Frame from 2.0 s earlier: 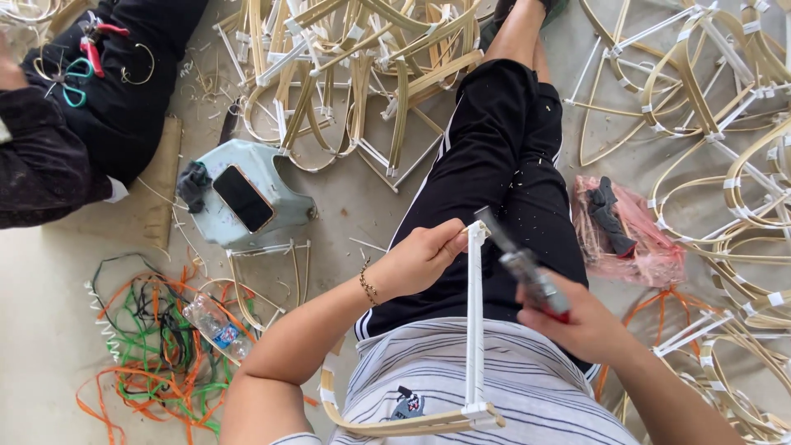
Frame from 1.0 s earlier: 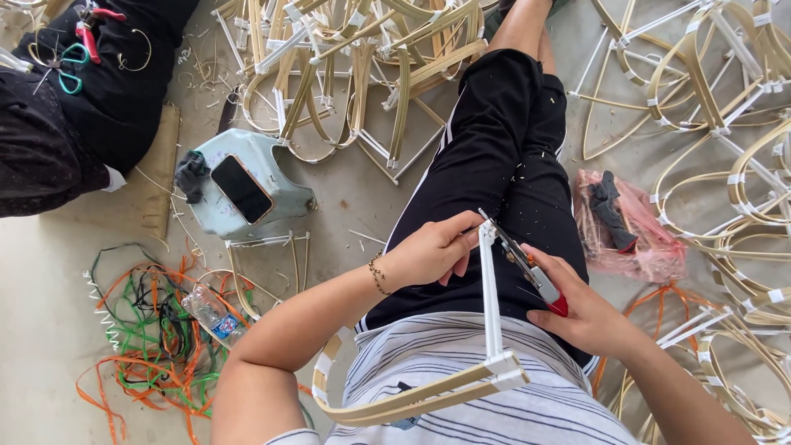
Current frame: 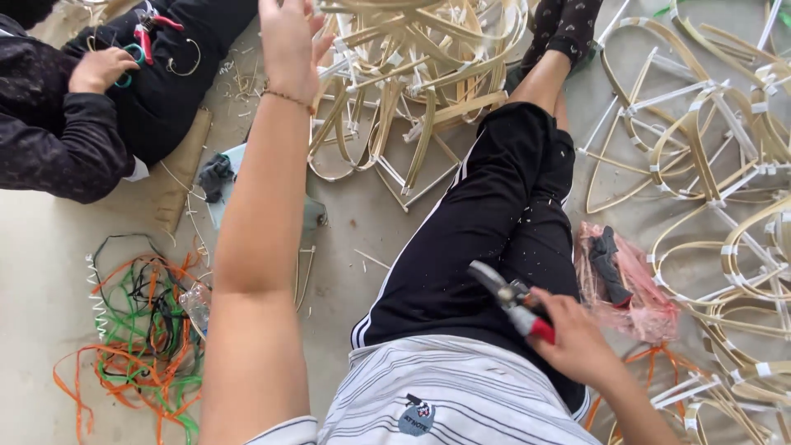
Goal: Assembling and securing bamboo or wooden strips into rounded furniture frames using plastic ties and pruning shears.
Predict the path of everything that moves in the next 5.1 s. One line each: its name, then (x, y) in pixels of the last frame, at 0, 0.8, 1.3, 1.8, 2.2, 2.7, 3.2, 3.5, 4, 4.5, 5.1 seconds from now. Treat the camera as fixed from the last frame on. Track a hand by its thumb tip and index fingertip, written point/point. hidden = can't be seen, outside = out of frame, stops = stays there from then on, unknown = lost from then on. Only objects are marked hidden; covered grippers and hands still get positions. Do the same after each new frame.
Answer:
U-shaped bamboo frame with white crossbar: hidden hidden hidden (724, 216) (602, 202) (553, 182) (557, 180) (565, 179) (610, 188) (621, 213) (622, 226)
left hand: (322, 15)/(332, 27) (479, 220)/(471, 188) (484, 218)/(475, 187) (505, 205)/(501, 185) (519, 223)/(527, 217) (480, 197)/(488, 193) (479, 204)/(484, 200) (480, 206)/(486, 199) (493, 229)/(497, 201) (511, 259)/(511, 232) (513, 266)/(515, 236)
right hand: (533, 337)/(539, 286) (761, 355)/(765, 341) unknown

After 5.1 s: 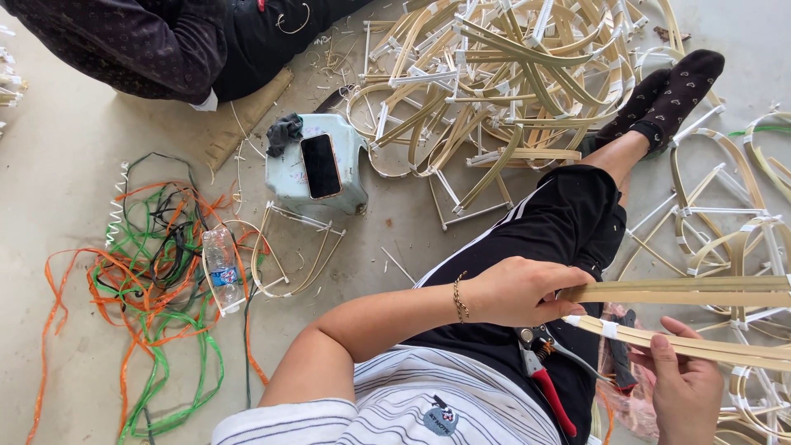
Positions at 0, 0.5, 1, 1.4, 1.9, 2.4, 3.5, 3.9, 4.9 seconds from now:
U-shaped bamboo frame with white crossbar: (686, 316) (654, 268) (612, 256) (701, 367) (688, 283) (633, 278) (601, 286) (592, 289) (649, 380)
left hand: (578, 317)/(588, 289) (539, 249)/(552, 236) (534, 245)/(546, 237) (572, 335)/(592, 307) (487, 177)/(488, 210) (411, 138)/(469, 127) (471, 181)/(494, 170) (530, 207)/(544, 194) (629, 427)/(673, 377)
right hand: (661, 338)/(661, 322) (639, 355)/(652, 337) (599, 360)/(621, 339) (644, 356)/(647, 336) (646, 363)/(642, 349) (634, 367)/(627, 350) (608, 368)/(601, 349) (569, 380)/(576, 361) (574, 341)/(567, 327)

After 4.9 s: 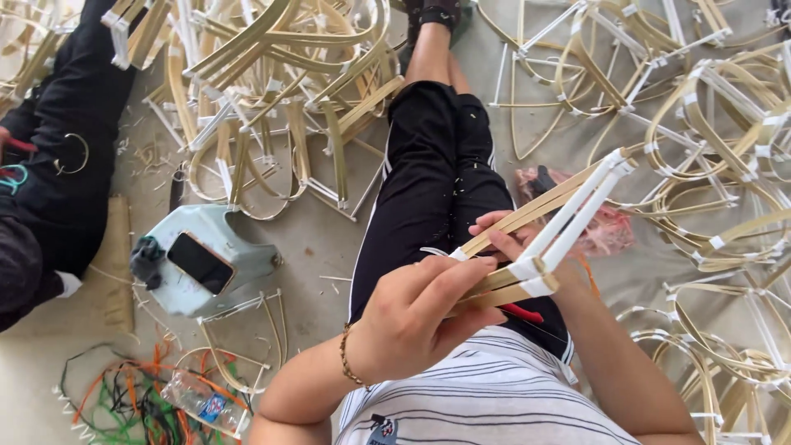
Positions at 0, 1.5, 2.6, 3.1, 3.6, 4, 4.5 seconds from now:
U-shaped bamboo frame with white crossbar: hidden (661, 359) (475, 170) (480, 148) (466, 219) (455, 228) (422, 231)
left hand: (501, 326)/(489, 267) (399, 244)/(396, 230) (401, 217)/(409, 195) (390, 219)/(396, 196) (383, 207)/(361, 171) (355, 205)/(337, 175) (327, 180)/(328, 167)
right hand: (490, 231)/(481, 221) (626, 329)/(633, 331) (486, 281)/(478, 255) (507, 243)/(508, 208) (514, 249)/(504, 216) (504, 275)/(490, 243) (489, 294)/(473, 261)

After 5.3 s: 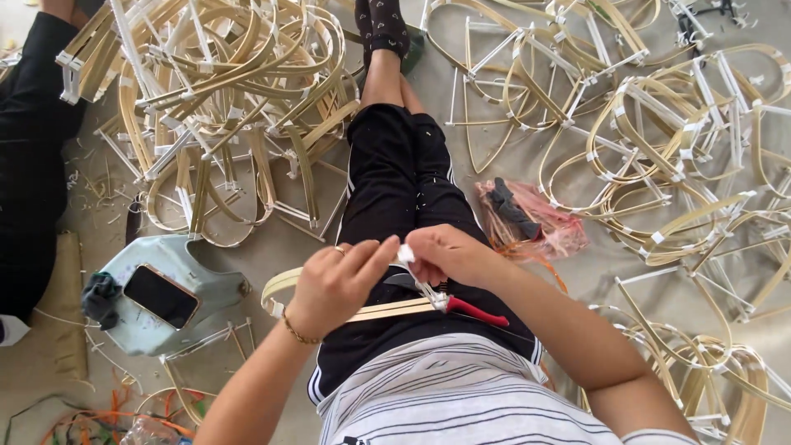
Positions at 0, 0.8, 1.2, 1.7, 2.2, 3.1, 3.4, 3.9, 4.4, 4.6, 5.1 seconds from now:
red-handled pruning shears: (460, 304) (460, 304) (460, 304) (460, 304) (459, 266) (459, 264) (456, 258) (480, 208) (439, 188) (450, 184) (461, 238)
U-shaped bamboo frame with white crossbar: (358, 294) (357, 298) (353, 299) (358, 283) (368, 295) (401, 363) (410, 344) (402, 254) (365, 290) (362, 307) (373, 355)
left hand: (377, 260)/(389, 237) (417, 308)/(417, 289) (417, 310)/(415, 296) (405, 282)/(409, 252) (333, 195)/(326, 149) (402, 250)/(412, 248) (408, 245)/(419, 243) (358, 197)/(361, 187) (360, 221)/(383, 207) (415, 261)/(419, 233) (382, 244)/(391, 235)
right hand: (421, 230)/(419, 253) (444, 295)/(463, 324) (438, 301)/(464, 317) (447, 275)/(453, 303) (481, 291)/(475, 248) (470, 310)/(451, 249) (466, 302)/(452, 252) (468, 260)/(459, 238) (420, 229)/(410, 200) (427, 219)/(415, 186) (467, 279)/(458, 251)

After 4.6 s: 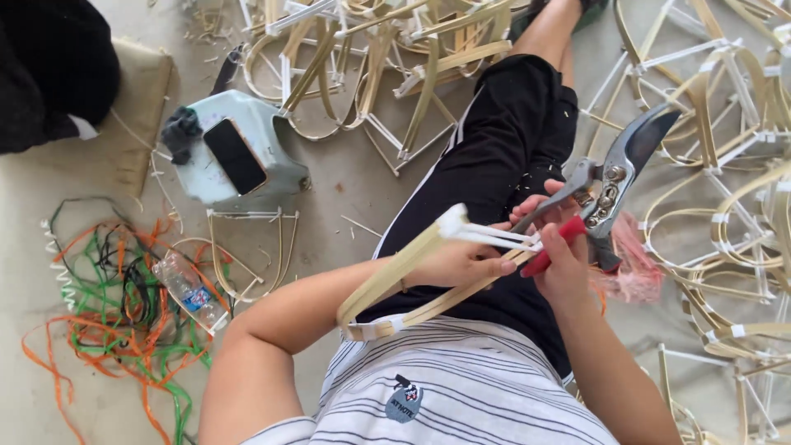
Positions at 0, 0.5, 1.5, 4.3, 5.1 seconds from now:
red-handled pruning shears: (596, 200) (575, 256) (550, 279) (508, 243) (508, 243)
U-shaped bamboo frame with white crossbar: (439, 274) (438, 326) (436, 340) hidden hidden
U-shaped bamboo frame with white crossbar: hidden hidden hidden (558, 302) (557, 213)
left hand: (514, 258)/(526, 232) (497, 228)/(505, 222) (502, 239)/(512, 240) unknown
right hand: (555, 225)/(554, 185) (554, 300)/(557, 268) (539, 334)/(543, 267) (564, 325)/(550, 322) (632, 270)/(634, 237)

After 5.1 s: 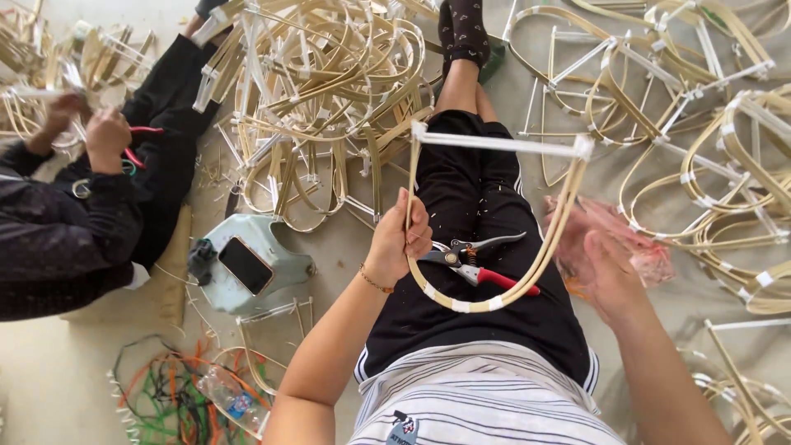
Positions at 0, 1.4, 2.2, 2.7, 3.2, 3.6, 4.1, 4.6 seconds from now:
red-handled pruning shears: (470, 263) (470, 263) (515, 231) (513, 277) (504, 284) (507, 285) (490, 273) (485, 260)
U-shaped bamboo frame with white crossbar: (494, 216) (440, 228) (409, 299) (424, 373) (425, 362) (432, 363) (426, 328) (410, 308)
left hand: (393, 187)/(411, 216) (362, 162)/(367, 136) (417, 214)/(438, 203) (456, 260)/(476, 245) (455, 258)/(469, 254) (458, 262)/(472, 259) (450, 254)/(462, 255) (444, 243)/(458, 244)
right hand: (569, 244)/(562, 215) (527, 250)/(507, 230) (522, 269)/(516, 234) (521, 323)/(509, 268) (510, 337)/(499, 266) (511, 331)/(500, 266) (496, 305)/(491, 271) (494, 290)/(494, 271)

